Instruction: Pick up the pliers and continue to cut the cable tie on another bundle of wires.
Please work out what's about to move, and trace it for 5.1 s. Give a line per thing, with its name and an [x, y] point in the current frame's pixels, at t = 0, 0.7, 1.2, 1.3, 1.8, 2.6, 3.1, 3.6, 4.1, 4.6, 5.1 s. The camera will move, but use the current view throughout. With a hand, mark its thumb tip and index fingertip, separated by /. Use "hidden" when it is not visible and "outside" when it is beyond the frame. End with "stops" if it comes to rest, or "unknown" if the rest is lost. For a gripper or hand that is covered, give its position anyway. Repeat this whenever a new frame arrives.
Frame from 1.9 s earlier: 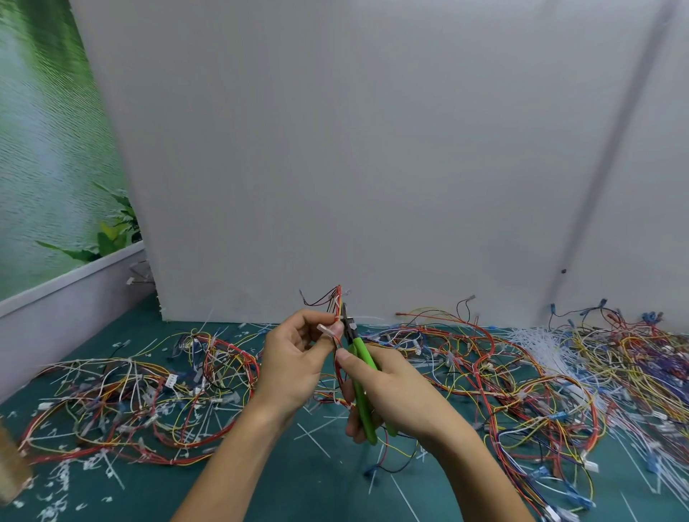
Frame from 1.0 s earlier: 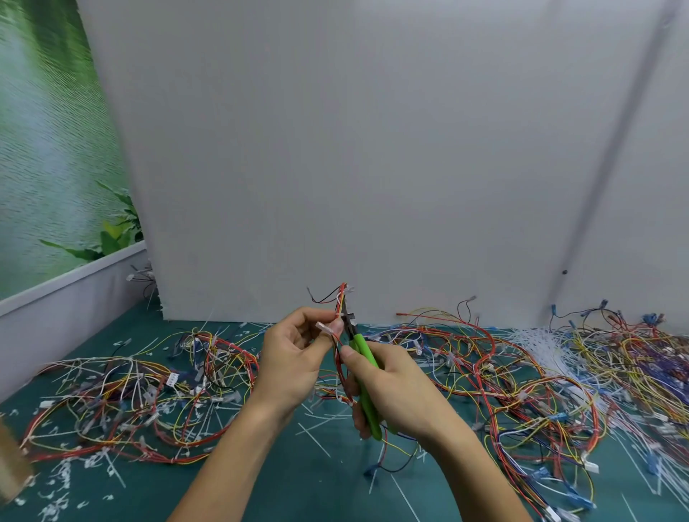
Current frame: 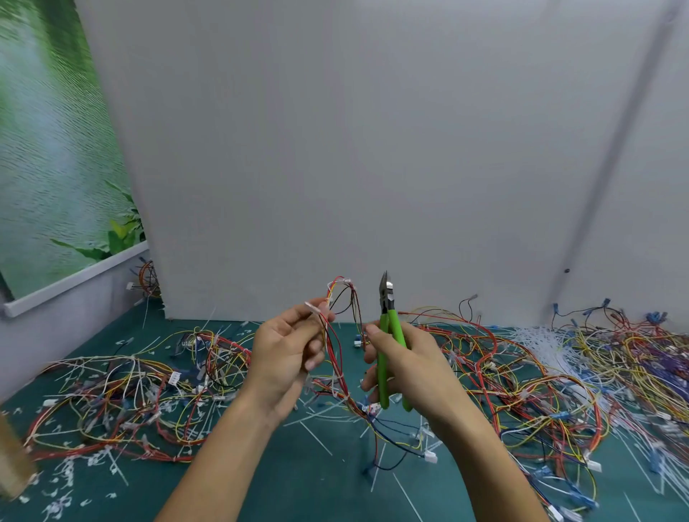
green-handled cutting pliers: [391, 334] [374, 331] [383, 323] [384, 324] [381, 330] [376, 334] [382, 328] [382, 330] [389, 327] [390, 323] [407, 315]
bundle of multicolored wires: [331, 339] [335, 325] [354, 342] [355, 342] [359, 346] [362, 352] [364, 349] [364, 345] [372, 345] [372, 350] [377, 347]
left hand: [323, 316]/[330, 308] [310, 299]/[316, 292] [358, 351]/[350, 360] [357, 349]/[353, 360] [357, 354]/[360, 364] [358, 355]/[364, 366] [358, 353]/[368, 358] [357, 342]/[363, 346] [338, 319]/[360, 326] [366, 349]/[380, 358] [361, 340]/[372, 341]
right hand: [368, 327]/[364, 337] [338, 364]/[350, 337] [352, 348]/[358, 326] [353, 347]/[359, 326] [362, 348]/[361, 335] [367, 352]/[351, 333] [369, 345]/[358, 331] [354, 347]/[363, 329] [366, 343]/[370, 331] [368, 337]/[371, 330] [380, 330]/[385, 315]

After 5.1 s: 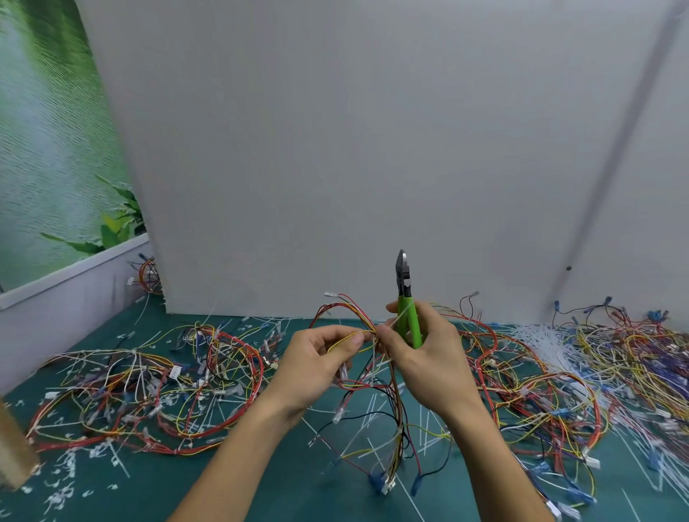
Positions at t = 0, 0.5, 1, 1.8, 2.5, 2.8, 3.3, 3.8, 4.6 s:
green-handled cutting pliers: [407, 311] [407, 312] [403, 319] [419, 315] [412, 324] [393, 344] [391, 344] [387, 351] [377, 350]
bundle of multicolored wires: [377, 342] [376, 347] [374, 348] [379, 342] [357, 338] [346, 334] [350, 336] [350, 343] [342, 340]
left hand: [361, 336]/[372, 336] [375, 339]/[383, 326] [376, 345]/[377, 339] [374, 339]/[377, 336] [344, 316]/[340, 316] [336, 310]/[329, 308] [343, 314]/[334, 312] [347, 321]/[342, 322] [341, 319]/[341, 316]
right hand: [380, 326]/[385, 311] [373, 326]/[383, 313] [373, 331]/[375, 318] [389, 322]/[391, 305] [401, 336]/[397, 322] [389, 359]/[377, 341] [380, 353]/[375, 350] [369, 365]/[366, 362] [354, 361]/[365, 370]

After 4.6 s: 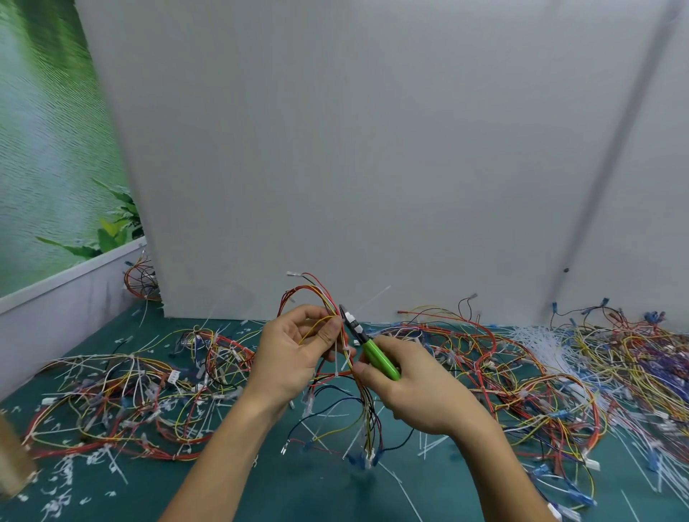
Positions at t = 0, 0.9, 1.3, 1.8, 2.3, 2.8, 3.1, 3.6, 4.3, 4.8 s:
green-handled cutting pliers: [377, 353] [383, 356] [383, 357] [385, 367] [391, 365] [385, 366] [386, 364] [380, 360] stops
left hand: [341, 322]/[341, 320] [346, 327]/[345, 326] [346, 328]/[344, 327] [350, 329]/[350, 331] [351, 333]/[348, 333] [348, 331]/[346, 330] [346, 330]/[345, 330] [340, 328]/[343, 324] stops
right hand: [354, 364]/[365, 374] [365, 371]/[372, 376] [370, 366]/[382, 378] [360, 376]/[373, 386] [373, 374]/[385, 385] [359, 373]/[374, 384] [365, 369]/[379, 382] [355, 364]/[364, 375] [349, 359]/[372, 376] [353, 356]/[373, 377]

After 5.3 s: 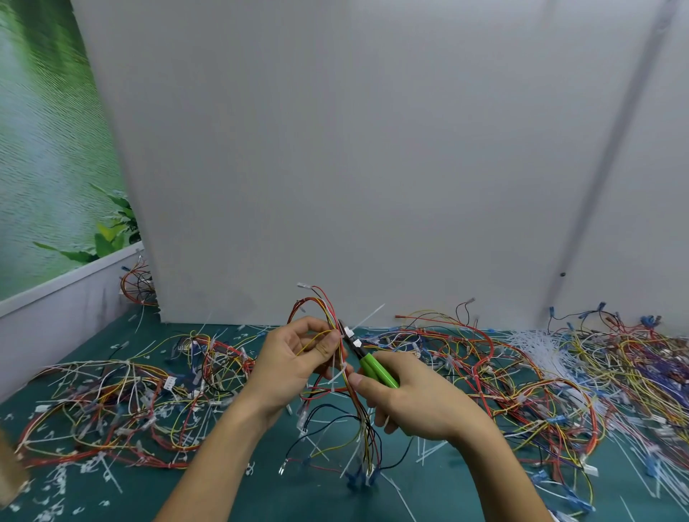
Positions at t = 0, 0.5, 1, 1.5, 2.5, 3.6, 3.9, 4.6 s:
right hand: [348, 374]/[365, 384] [353, 366]/[370, 386] [352, 368]/[365, 387] [355, 369]/[365, 387] [338, 359]/[359, 382] [341, 357]/[354, 376] [341, 360]/[355, 381] [347, 366]/[368, 388]

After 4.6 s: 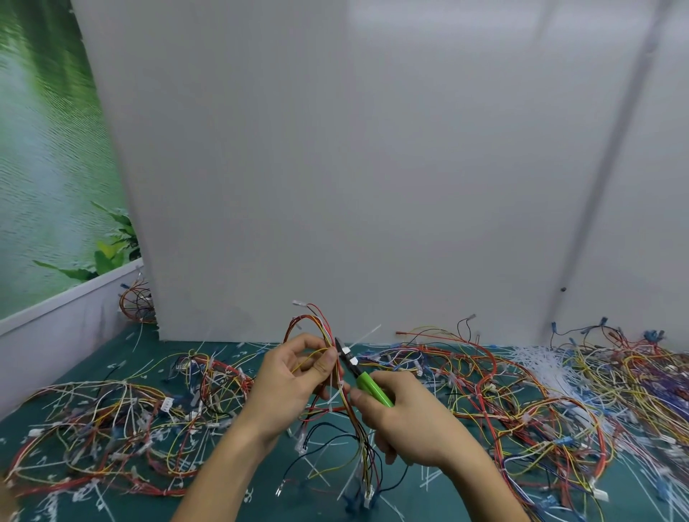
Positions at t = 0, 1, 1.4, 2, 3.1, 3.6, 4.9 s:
right hand: [348, 388]/[369, 410] [344, 393]/[364, 417] [345, 381]/[353, 406] [342, 391]/[359, 408] [340, 388]/[358, 412] [341, 385]/[364, 410] [345, 389]/[365, 409]

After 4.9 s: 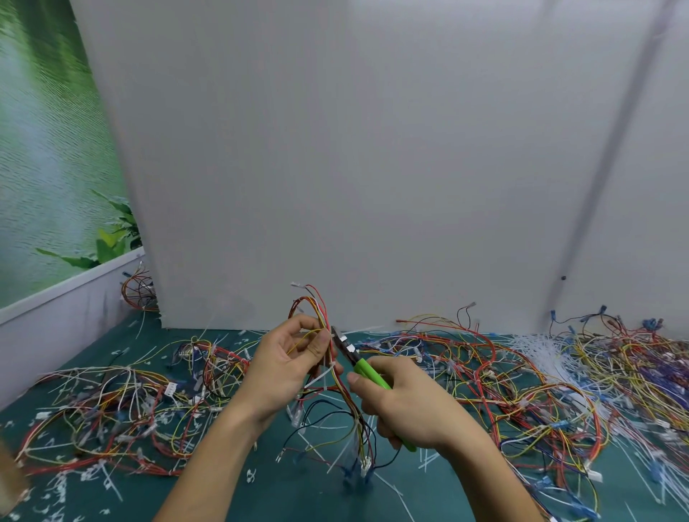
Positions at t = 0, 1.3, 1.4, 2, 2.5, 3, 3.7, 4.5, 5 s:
green-handled cutting pliers: [370, 375] [397, 345] [388, 347] [399, 339] [412, 338] [411, 333] [410, 334] [411, 332] [408, 344]
bundle of multicolored wires: [329, 357] [338, 357] [340, 359] [366, 353] [375, 368] [376, 368] [376, 367] [360, 367] [346, 353]
left hand: [329, 335]/[330, 338] [328, 332]/[337, 338] [328, 331]/[336, 336] [335, 319]/[352, 335] [372, 347]/[376, 345] [371, 349]/[378, 347] [366, 346]/[383, 334] [357, 338]/[365, 342] [333, 332]/[341, 323]
right hand: [346, 373]/[366, 392] [370, 343]/[371, 349] [360, 364]/[365, 351] [369, 336]/[373, 339] [381, 337]/[381, 328] [369, 336]/[377, 325] [370, 338]/[386, 320] [373, 331]/[386, 333] [389, 352]/[394, 346]

